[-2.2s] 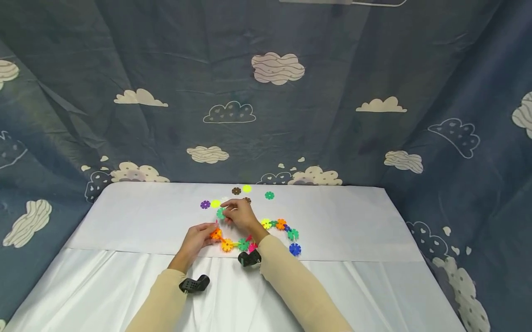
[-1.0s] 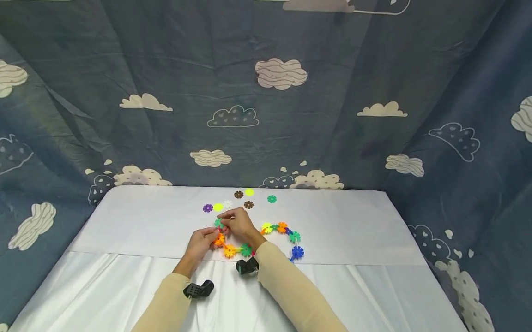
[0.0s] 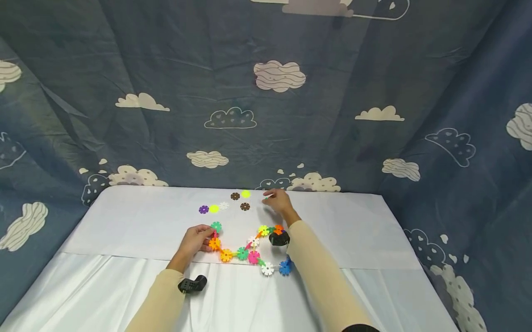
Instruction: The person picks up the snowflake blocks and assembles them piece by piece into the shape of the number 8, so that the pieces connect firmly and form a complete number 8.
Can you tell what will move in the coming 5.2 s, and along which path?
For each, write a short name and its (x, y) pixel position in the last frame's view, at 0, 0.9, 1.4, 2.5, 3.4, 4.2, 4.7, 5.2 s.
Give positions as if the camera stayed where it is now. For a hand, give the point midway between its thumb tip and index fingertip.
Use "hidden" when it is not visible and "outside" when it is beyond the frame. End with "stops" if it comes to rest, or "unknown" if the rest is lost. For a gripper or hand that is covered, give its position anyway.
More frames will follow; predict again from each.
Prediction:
green snowflake block: (270, 202) (272, 205) (235, 218) (223, 226) (222, 227) stops
right hand: (269, 198) (279, 206) (246, 216) (232, 224) (231, 226) (233, 219) (252, 208) (251, 211)

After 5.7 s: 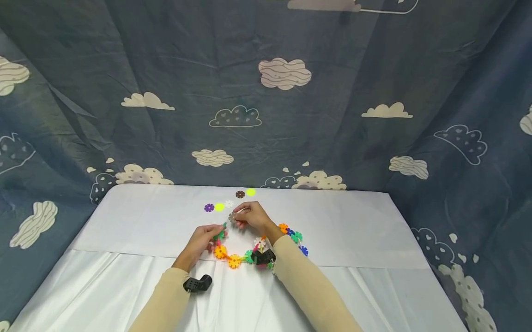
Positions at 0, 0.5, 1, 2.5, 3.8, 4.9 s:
brown snowflake block: (233, 218) (228, 221) (228, 222) (225, 223) stops
yellow snowflake block: (251, 192) (251, 192) (251, 192) (251, 192) (253, 199) (234, 224)
right hand: (241, 214) (237, 218) (237, 220) (234, 219) (259, 200) (243, 224)

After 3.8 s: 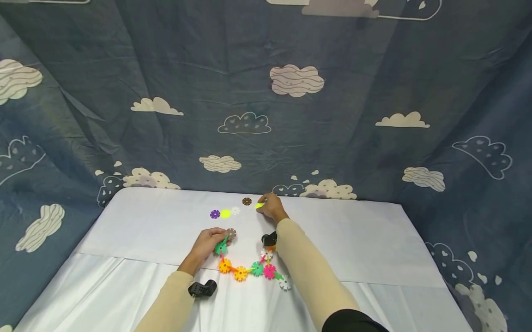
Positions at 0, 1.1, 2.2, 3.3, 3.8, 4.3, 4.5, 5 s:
yellow snowflake block: (259, 206) (240, 232) (237, 232) stops
brown snowflake block: (247, 201) (247, 201) (247, 201) (249, 207) (247, 225) (245, 230) (242, 231) (240, 232)
right hand: (266, 207) (250, 232) (246, 232) (256, 210) (255, 222) (253, 226) stops

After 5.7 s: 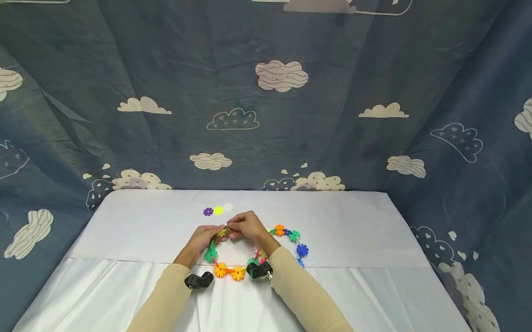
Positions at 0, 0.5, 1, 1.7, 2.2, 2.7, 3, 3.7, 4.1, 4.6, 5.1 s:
green snowflake block: (211, 255) (210, 260) (210, 259) (210, 260) (210, 260) (210, 259) (209, 259) (207, 262) stops
green snowflake block: (213, 246) (210, 250) (210, 250) (210, 251) (210, 250) (210, 250) (210, 250) (207, 253) stops
yellow snowflake block: (222, 233) (218, 236) (218, 236) (218, 237) (218, 236) (217, 236) (217, 236) (212, 237) (210, 241) stops
brown snowflake block: (228, 230) (225, 232) (226, 231) (226, 232) (225, 231) (225, 231) (225, 232) (219, 232) (217, 237) (217, 237) hidden
white snowflake block: (229, 207) (229, 207) (228, 214) (223, 221) (236, 229) (234, 232) (233, 231) (227, 231) stops
yellow snowflake block: (219, 210) (219, 210) (219, 210) (219, 210) (219, 210) (219, 210) (219, 210) (219, 210) (219, 210) (229, 216) (240, 226)
right hand: (237, 221) (239, 207) (241, 214) (235, 220) (248, 227) (247, 232) (245, 232) (241, 226) (228, 211) (236, 217) (247, 224)

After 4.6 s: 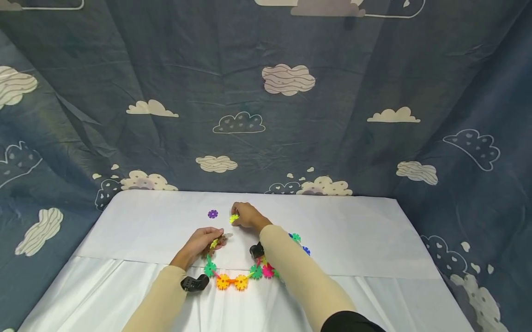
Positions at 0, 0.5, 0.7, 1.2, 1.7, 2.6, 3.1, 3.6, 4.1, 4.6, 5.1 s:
green snowflake block: (209, 259) (210, 259) (210, 259) (210, 258) (209, 259) (209, 261) (207, 266) (206, 269) (206, 270) (206, 268) (205, 265)
yellow snowflake block: (234, 219) (244, 230) (242, 233) (241, 233) (237, 234) (234, 234) (230, 235) stops
purple snowflake block: (213, 214) (213, 214) (213, 214) (213, 214) (213, 214) (213, 214) (213, 214) (213, 214) (217, 216) (234, 222) (245, 233)
right hand: (241, 220) (251, 227) (250, 230) (248, 230) (245, 231) (243, 231) (239, 223) (223, 216) (225, 218) (242, 221) (256, 233)

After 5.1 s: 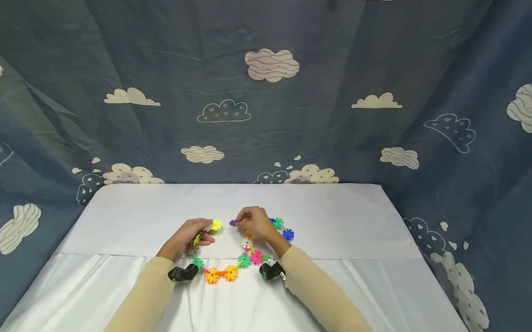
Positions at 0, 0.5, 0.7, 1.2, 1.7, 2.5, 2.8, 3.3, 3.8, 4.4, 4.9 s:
multicolored snowflake block assembly: (250, 255) (251, 257) (250, 258) (250, 258) (250, 259) (250, 256) (251, 249) (245, 234) (241, 232) stops
green snowflake block: (197, 264) (198, 263) (196, 259) (197, 258) (198, 260) (202, 268) (211, 280) (232, 279) (236, 277) stops
green snowflake block: (194, 256) hidden hidden hidden hidden hidden (205, 272) (225, 275) (228, 274) stops
brown snowflake block: (192, 250) (193, 250) (193, 250) (195, 249) (196, 251) (197, 256) (202, 264) (217, 271) (219, 270) stops
yellow snowflake block: (197, 240) (198, 241) (198, 241) (200, 240) (201, 243) (201, 246) (203, 253) (214, 260) (216, 260) stops
yellow snowflake block: (216, 225) (218, 226) (219, 226) (222, 226) (222, 228) (221, 230) (220, 234) (220, 237) stops
purple snowflake block: (234, 223) (231, 228) (230, 229) (230, 229) (231, 228) (230, 230) (228, 233) (226, 232) (226, 232) stops
left hand: (221, 222) (226, 222) (228, 222) (229, 222) (230, 224) (229, 226) (227, 230) (227, 233) (228, 233) (228, 232) (232, 232)
right hand: (244, 223) (241, 230) (240, 230) (240, 230) (239, 230) (257, 244) (257, 240) (251, 229) stops

